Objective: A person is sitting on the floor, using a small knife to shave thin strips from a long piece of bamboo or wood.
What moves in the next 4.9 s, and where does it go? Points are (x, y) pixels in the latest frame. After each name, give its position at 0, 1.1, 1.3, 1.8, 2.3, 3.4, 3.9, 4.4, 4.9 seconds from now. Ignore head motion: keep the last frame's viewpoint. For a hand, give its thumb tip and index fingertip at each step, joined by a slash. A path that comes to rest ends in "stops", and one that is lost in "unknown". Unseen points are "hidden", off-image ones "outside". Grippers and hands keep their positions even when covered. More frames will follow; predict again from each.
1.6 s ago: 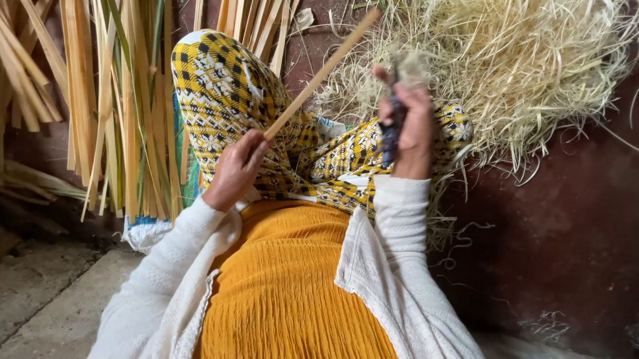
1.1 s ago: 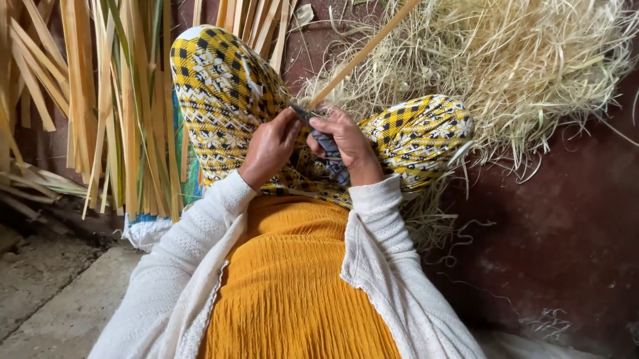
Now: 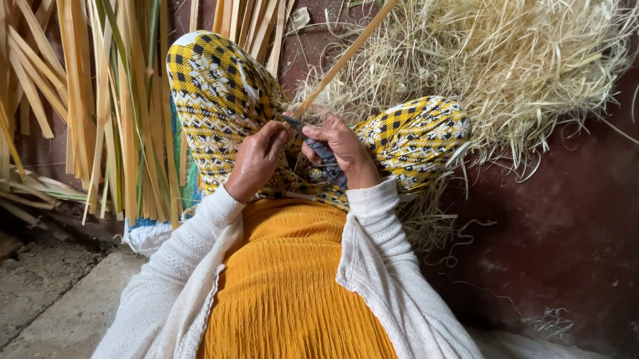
long thin bamboo strip: (321, 86) (304, 131) (308, 136) (313, 78) (328, 75) (330, 103) (317, 125) (285, 87) (333, 81)
small knife with dark cloth-wrapped handle: (318, 148) (395, 98) (416, 98) (374, 128) (332, 142) (373, 117) (417, 96) (423, 74) (335, 137)
left hand: (283, 131)/(289, 130) (275, 163)/(277, 162) (280, 164)/(283, 158) (287, 117)/(292, 104) (300, 109)/(306, 105) (293, 140)/(299, 135) (277, 156)/(281, 159) (266, 132)/(277, 128) (296, 119)/(303, 120)
right hand: (306, 125)/(313, 132) (397, 68)/(395, 40) (428, 53)/(426, 36) (373, 84)/(355, 89) (322, 112)/(327, 90) (366, 88)/(361, 83) (428, 55)/(424, 37) (417, 39)/(417, 12) (340, 105)/(341, 87)

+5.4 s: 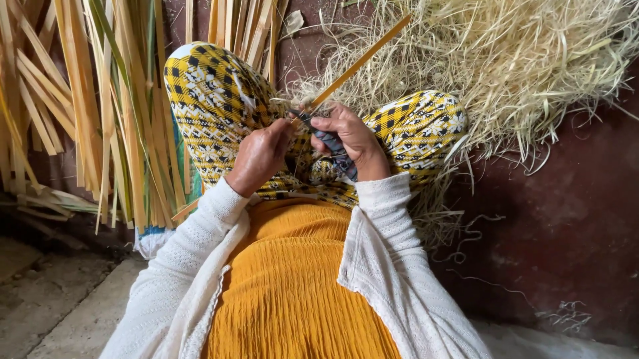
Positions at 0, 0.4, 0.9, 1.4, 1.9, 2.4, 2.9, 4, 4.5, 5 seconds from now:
long thin bamboo strip: (321, 100) (309, 118) (293, 138) (307, 99) (314, 107) (295, 132) (264, 111) (338, 50) (330, 59) (326, 69)
small knife with dark cloth-wrapped handle: (329, 141) (345, 127) (392, 107) (338, 137) (330, 142) (353, 119) (395, 96) (327, 120) (315, 138) (317, 138)
left hand: (287, 129)/(291, 132) (279, 144)/(287, 148) (260, 166)/(265, 169) (276, 140)/(283, 129) (279, 144)/(286, 135) (266, 163)/(274, 155) (208, 141)/(215, 133) (293, 105)/(304, 112) (289, 116)/(298, 102) (292, 114)/(301, 109)
right hand: (315, 117)/(310, 118) (333, 99)/(333, 99) (390, 70)/(381, 56) (320, 103)/(328, 105) (316, 118)/(317, 114) (342, 95)/(344, 94) (400, 71)/(400, 79) (321, 89)/(321, 94) (303, 116)/(313, 105) (304, 112)/(318, 102)

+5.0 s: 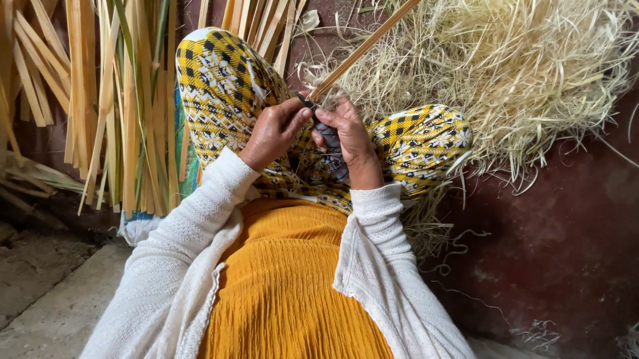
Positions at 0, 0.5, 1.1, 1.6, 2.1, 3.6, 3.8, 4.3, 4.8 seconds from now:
long thin bamboo strip: (344, 66) (348, 69) (353, 70) (341, 98) (314, 70) (355, 69) (354, 70) (356, 72) (348, 98)
small knife with dark cloth-wrapped handle: (327, 135) (332, 136) (346, 130) (388, 106) (421, 99) (334, 137) (334, 137) (339, 140) (383, 117)
left hand: (306, 107)/(314, 104) (314, 107)/(310, 119) (312, 110)/(294, 138) (291, 148)/(280, 171) (265, 133)/(272, 140) (317, 114)/(316, 116) (318, 111)/(314, 121) (320, 116)/(308, 131) (287, 144)/(282, 165)
right hand: (318, 107)/(333, 99) (325, 109)/(337, 106) (335, 92)/(340, 90) (389, 74)/(387, 52) (431, 56)/(423, 49) (329, 115)/(332, 106) (329, 114)/(332, 110) (330, 114)/(337, 115) (382, 78)/(379, 80)

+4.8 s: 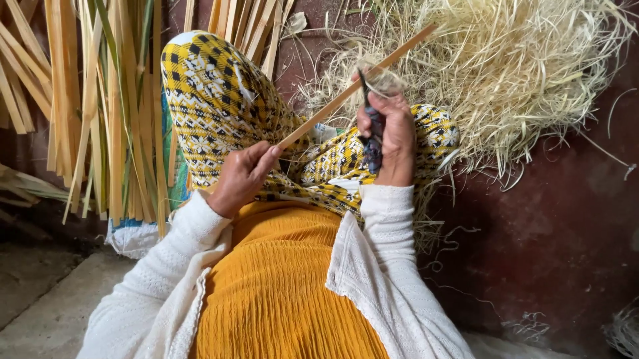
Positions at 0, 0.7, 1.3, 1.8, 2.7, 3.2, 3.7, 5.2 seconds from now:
long thin bamboo strip: (337, 101) (340, 74) (368, 81) (375, 82) (381, 88) (375, 92) (361, 110) (345, 64)
small knife with dark cloth-wrapped handle: (372, 120) (351, 144) (327, 157) (329, 156) (337, 145) (349, 141) (378, 127) (335, 142)
left hand: (277, 148)/(273, 169) (293, 127)/(294, 108) (311, 144)/(320, 115) (317, 136)/(322, 122) (318, 135)/(316, 128) (302, 146)/(302, 135) (284, 162)/(285, 152) (304, 113)/(309, 105)
right hand: (371, 81)/(368, 83) (355, 111)/(339, 134) (320, 144)/(331, 116) (324, 139)/(330, 117) (342, 127)/(336, 120) (358, 121)/(353, 102) (390, 108)/(387, 82) (333, 117)/(323, 98)

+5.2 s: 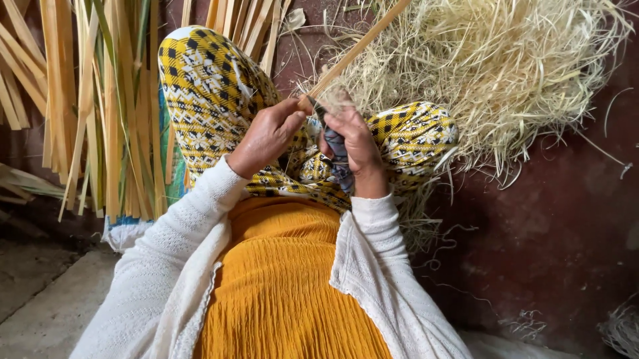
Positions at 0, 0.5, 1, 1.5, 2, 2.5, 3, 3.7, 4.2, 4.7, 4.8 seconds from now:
long thin bamboo strip: (344, 62) (341, 77) (328, 95) (330, 95) (327, 99) (331, 97) (340, 71) (338, 75) (340, 78) (344, 85) (345, 91)
small knife with dark cloth-wrapped handle: (333, 141) (325, 142) (332, 144) (331, 144) (339, 141) (365, 128) (326, 141) (328, 140) (331, 141) (352, 129) (369, 122)
left hand: (303, 111)/(307, 103) (308, 120)/(315, 115) (310, 119)/(303, 130) (306, 120)/(291, 138) (302, 125)/(284, 149) (282, 133)/(285, 139) (303, 117)/(309, 107) (311, 116)/(306, 127) (314, 116)/(306, 125) (308, 126)/(302, 137) (305, 132)/(299, 143)
right hand: (331, 115)/(321, 96) (317, 120)/(314, 104) (323, 117)/(324, 108) (318, 118)/(324, 121) (325, 113)/(323, 104) (361, 84)/(354, 95) (316, 116)/(314, 126) (322, 114)/(317, 124) (324, 115)/(321, 119) (350, 103)/(351, 106) (365, 83)/(367, 88)

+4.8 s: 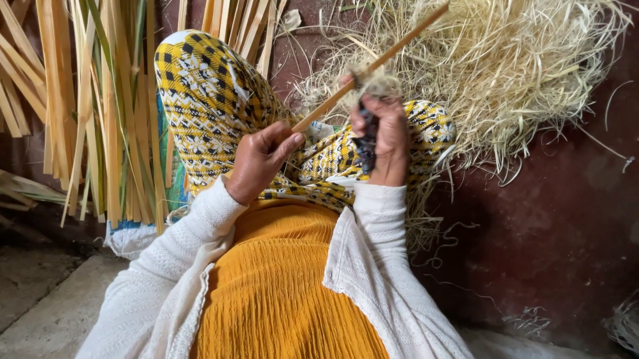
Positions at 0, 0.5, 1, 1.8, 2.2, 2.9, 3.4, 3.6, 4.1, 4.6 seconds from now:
long thin bamboo strip: (341, 93) (325, 114) (304, 79) (346, 82) (337, 93) (330, 98) (316, 124) (312, 125) (301, 93) (342, 93)
small knife with dark cloth-wrapped handle: (366, 123) (412, 102) (402, 118) (328, 145) (331, 144) (334, 143) (374, 120) (385, 111) (417, 118) (329, 148)
left hand: (304, 135)/(298, 146) (271, 164)/(272, 169) (265, 127)/(271, 130) (313, 123)/(312, 122) (313, 123)/(307, 128) (305, 130)/(287, 152) (286, 153)/(269, 175) (272, 167)/(252, 184) (255, 150)/(259, 150) (304, 125)/(304, 123)
right hand: (361, 84)/(363, 88) (420, 74)/(415, 54) (406, 85)/(405, 60) (319, 121)/(328, 130) (322, 121)/(329, 127) (326, 119)/(327, 121) (372, 77)/(370, 91) (387, 83)/(379, 59) (427, 82)/(439, 45) (322, 122)/(323, 122)

